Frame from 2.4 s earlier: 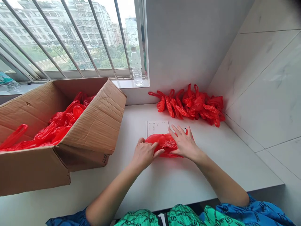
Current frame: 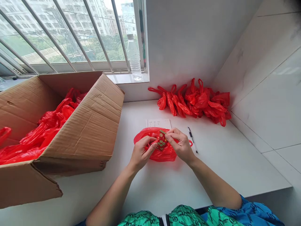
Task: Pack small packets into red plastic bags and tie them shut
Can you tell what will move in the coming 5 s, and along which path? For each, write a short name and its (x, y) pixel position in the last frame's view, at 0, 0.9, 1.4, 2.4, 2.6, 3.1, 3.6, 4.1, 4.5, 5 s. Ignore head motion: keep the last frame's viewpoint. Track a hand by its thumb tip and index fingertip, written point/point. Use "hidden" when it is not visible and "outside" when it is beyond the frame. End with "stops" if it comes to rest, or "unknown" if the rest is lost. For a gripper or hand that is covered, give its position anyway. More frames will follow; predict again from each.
small red and gold packet: (161, 141) (161, 143) (161, 144) (154, 146) (152, 146) hidden hidden hidden hidden hidden
small red and gold packet: hidden hidden hidden hidden (161, 135) (158, 142) (159, 141) (159, 134) stops
left hand: (156, 142)/(158, 144) (154, 142)/(150, 151) (154, 144)/(150, 152) (149, 150)/(151, 142) (154, 146)/(154, 140) (155, 142)/(152, 149) (153, 141)/(149, 151) (155, 145)/(155, 146) (154, 148)/(156, 144) (144, 138)/(145, 135)
right hand: (167, 136)/(165, 142) (166, 136)/(168, 143) (163, 139)/(161, 140) (165, 137)/(163, 136) (165, 136)/(163, 135) (161, 141)/(158, 140) (161, 140)/(165, 146) (166, 137)/(163, 132) (166, 142)/(166, 141) (181, 129)/(182, 126)

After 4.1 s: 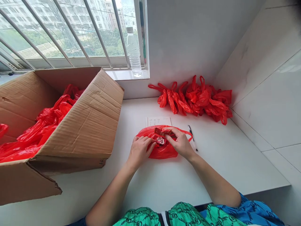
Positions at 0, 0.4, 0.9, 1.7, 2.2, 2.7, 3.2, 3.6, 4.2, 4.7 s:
red plastic bag: (160, 143) (160, 142) (161, 142) (169, 140) (178, 138) (170, 151) (166, 148) (163, 152) (159, 142) (173, 146)
left hand: (155, 143)/(154, 144) (154, 146)/(156, 142) (144, 136)/(145, 133) (119, 122)/(117, 116) (140, 121)/(132, 121) (173, 122)/(169, 125) (157, 125)/(158, 114) (156, 120)/(164, 119) (131, 114)/(131, 112) (177, 153)/(175, 129)
right hand: (166, 135)/(163, 130) (166, 140)/(166, 139) (181, 127)/(182, 124) (213, 95)/(207, 96) (201, 100)/(199, 86) (160, 126)/(159, 112) (170, 116)/(161, 116) (166, 126)/(161, 128) (187, 146)/(182, 146) (184, 135)/(176, 132)

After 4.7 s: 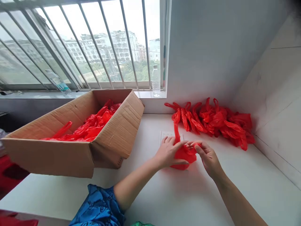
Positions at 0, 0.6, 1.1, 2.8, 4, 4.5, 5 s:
red plastic bag: (183, 155) (173, 163) (174, 180) (101, 116) stops
red plastic bag: (176, 116) (176, 116) (176, 116) (176, 116) (173, 149) (171, 153) (172, 147)
left hand: (188, 166)/(187, 141) (179, 162)/(176, 154) (174, 174)/(158, 169) unknown
right hand: (195, 147)/(188, 144) (178, 162)/(177, 148) (189, 167)/(185, 164) (171, 137)/(170, 131) (188, 141)/(185, 140) (175, 149)/(175, 147) (184, 143)/(184, 145)

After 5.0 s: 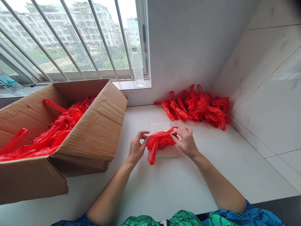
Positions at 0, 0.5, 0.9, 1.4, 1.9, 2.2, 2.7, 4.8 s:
red plastic bag: (160, 141) (161, 146) (163, 142) (164, 139) (163, 146) (168, 145) (169, 148) (166, 147)
left hand: (149, 138)/(149, 134) (158, 140)/(159, 141) (157, 143)/(157, 134) (144, 133)/(144, 134) (146, 148)/(147, 155) (165, 156)/(166, 151) (167, 158)/(163, 154) unknown
right hand: (172, 136)/(172, 138) (168, 140)/(168, 138) (170, 139)/(171, 137) (189, 126)/(192, 122) (168, 149)/(173, 148) (170, 158)/(171, 147) (171, 158)/(170, 149) (172, 158)/(165, 140)

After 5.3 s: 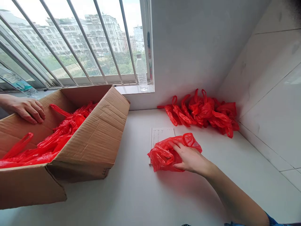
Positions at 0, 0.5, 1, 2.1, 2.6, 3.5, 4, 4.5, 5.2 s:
red plastic bag: (169, 154) (170, 155) (173, 159) (160, 158) (112, 154) (141, 173) stops
black and clear pen: hidden hidden hidden (198, 148) (194, 141) (198, 157) (171, 131) stops
right hand: (176, 165)/(170, 145) (174, 165)/(169, 146) (187, 153)/(190, 140) (172, 164)/(168, 150) (193, 140)/(194, 141) (194, 149)/(189, 147) (163, 133)/(164, 136) stops

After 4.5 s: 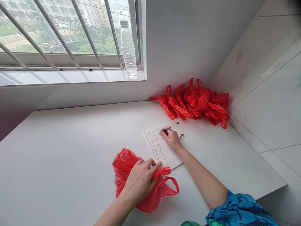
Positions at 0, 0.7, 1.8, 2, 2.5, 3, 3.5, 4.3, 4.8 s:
black and clear pen: (170, 128) (170, 127) (199, 154) (190, 152) (188, 153) (185, 149) (202, 148) (202, 154) (190, 143)
left hand: (159, 173)/(163, 166) (160, 172)/(163, 165) (159, 170)/(162, 167) (160, 171)/(163, 167) (160, 173)/(161, 169) (160, 172)/(162, 168) (160, 171)/(163, 167) (159, 172)/(162, 168) (150, 167)/(154, 169)
right hand: (161, 131)/(161, 133) (162, 131)/(161, 132) (198, 148)/(194, 140) (187, 149)/(187, 138) (185, 149)/(184, 144) (184, 144)/(182, 136) (208, 142)/(201, 135) (206, 143)/(197, 146) (190, 143)/(186, 136)

